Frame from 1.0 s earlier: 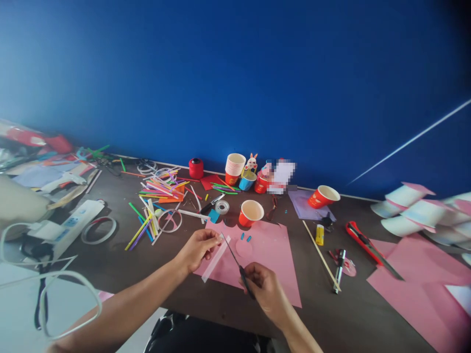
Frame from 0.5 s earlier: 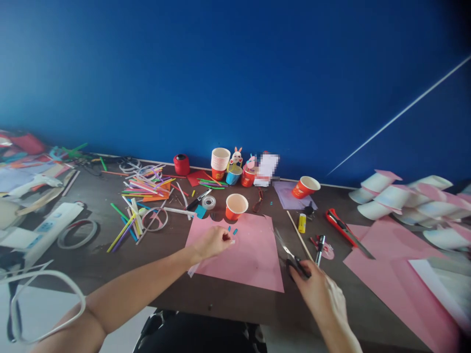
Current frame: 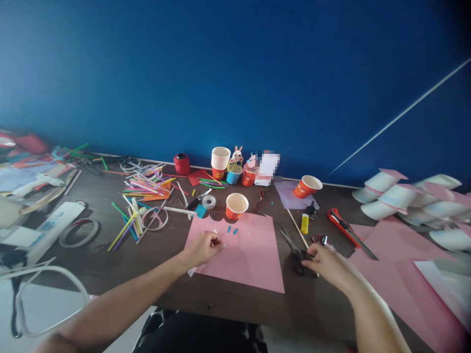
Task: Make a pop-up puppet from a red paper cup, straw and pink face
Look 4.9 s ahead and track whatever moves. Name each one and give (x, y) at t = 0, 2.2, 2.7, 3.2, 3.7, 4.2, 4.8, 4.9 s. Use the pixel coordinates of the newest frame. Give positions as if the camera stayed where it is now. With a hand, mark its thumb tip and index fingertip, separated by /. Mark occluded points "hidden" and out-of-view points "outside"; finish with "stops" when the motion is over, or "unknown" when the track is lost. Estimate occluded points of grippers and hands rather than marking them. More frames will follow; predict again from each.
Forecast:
left hand: (223, 244)/(221, 249) (217, 268)/(225, 256) (225, 261)/(228, 251) (226, 261)/(230, 248) (227, 258)/(230, 248) (230, 247)/(224, 253) (229, 253)/(225, 258) (228, 252)/(227, 256)
right hand: (298, 253)/(302, 252) (232, 241)/(230, 247) (233, 243)/(231, 246) (242, 234)/(242, 233) (234, 238)/(235, 238) (233, 245)/(236, 252) (233, 250)/(238, 259) (234, 249)/(238, 258)

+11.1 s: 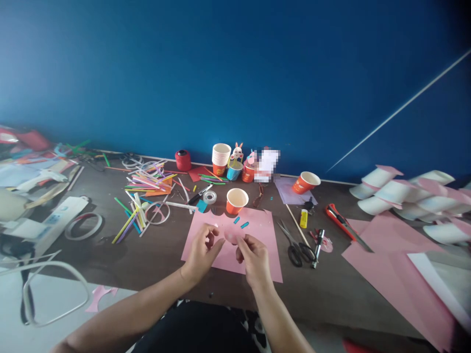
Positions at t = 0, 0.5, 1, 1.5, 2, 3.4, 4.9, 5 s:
left hand: (225, 239)/(222, 236) (228, 239)/(230, 238) (226, 239)/(229, 242) (226, 238)/(230, 241) (228, 237)/(230, 242) (233, 240)/(233, 239) (228, 246)/(230, 249) (228, 246)/(230, 249)
right hand: (237, 236)/(234, 243) (235, 239)/(232, 246) (233, 241)/(231, 249) (234, 241)/(230, 247) (237, 239)/(233, 245) (239, 241)/(236, 246) (236, 247)/(233, 248) (237, 246)/(233, 248)

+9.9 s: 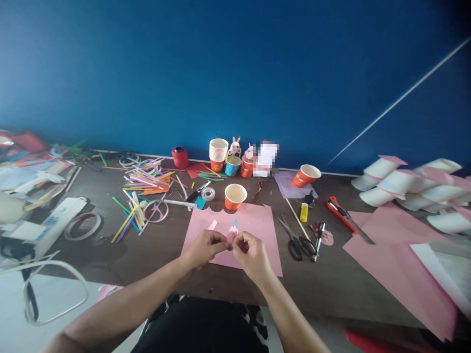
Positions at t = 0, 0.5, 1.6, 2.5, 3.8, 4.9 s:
pink paper bunny face with blue ears: (233, 234) (234, 232) (233, 234) (232, 233) (226, 230) (228, 248)
right hand: (234, 246)/(236, 249) (233, 244)/(232, 250) (236, 246)/(232, 246) (236, 244)/(233, 248) (258, 265)/(260, 268) (231, 247)/(231, 245)

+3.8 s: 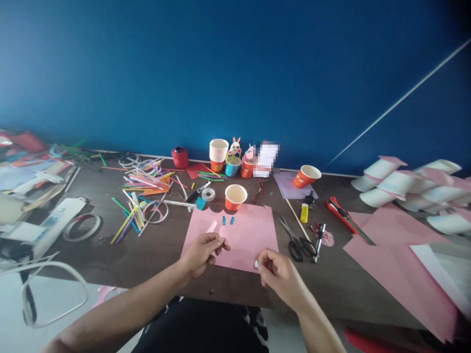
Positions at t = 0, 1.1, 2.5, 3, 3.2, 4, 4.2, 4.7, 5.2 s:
pink paper bunny face with blue ears: (226, 231) (228, 249) (233, 251) (237, 255) (237, 257) (237, 260) (240, 243) (236, 234) (237, 235)
pale pink straw strip: (212, 227) (212, 227) (221, 252) (223, 247) (224, 250) (221, 255) (217, 277) (221, 278) (222, 281)
left hand: (225, 237)/(225, 246) (224, 247)/(228, 259) (229, 242)/(229, 238) (229, 246)/(231, 243) (231, 248)/(233, 245) (232, 257)/(235, 252) (235, 252)/(234, 248) (235, 243)/(236, 241) (237, 249)/(234, 246)
right hand: (258, 266)/(260, 269) (231, 249)/(231, 246) (243, 253)/(241, 251) (245, 259)/(244, 257) (245, 262)/(244, 260) (246, 262)/(246, 262) (243, 247)/(244, 242) (237, 237)/(239, 229) (232, 237)/(234, 228)

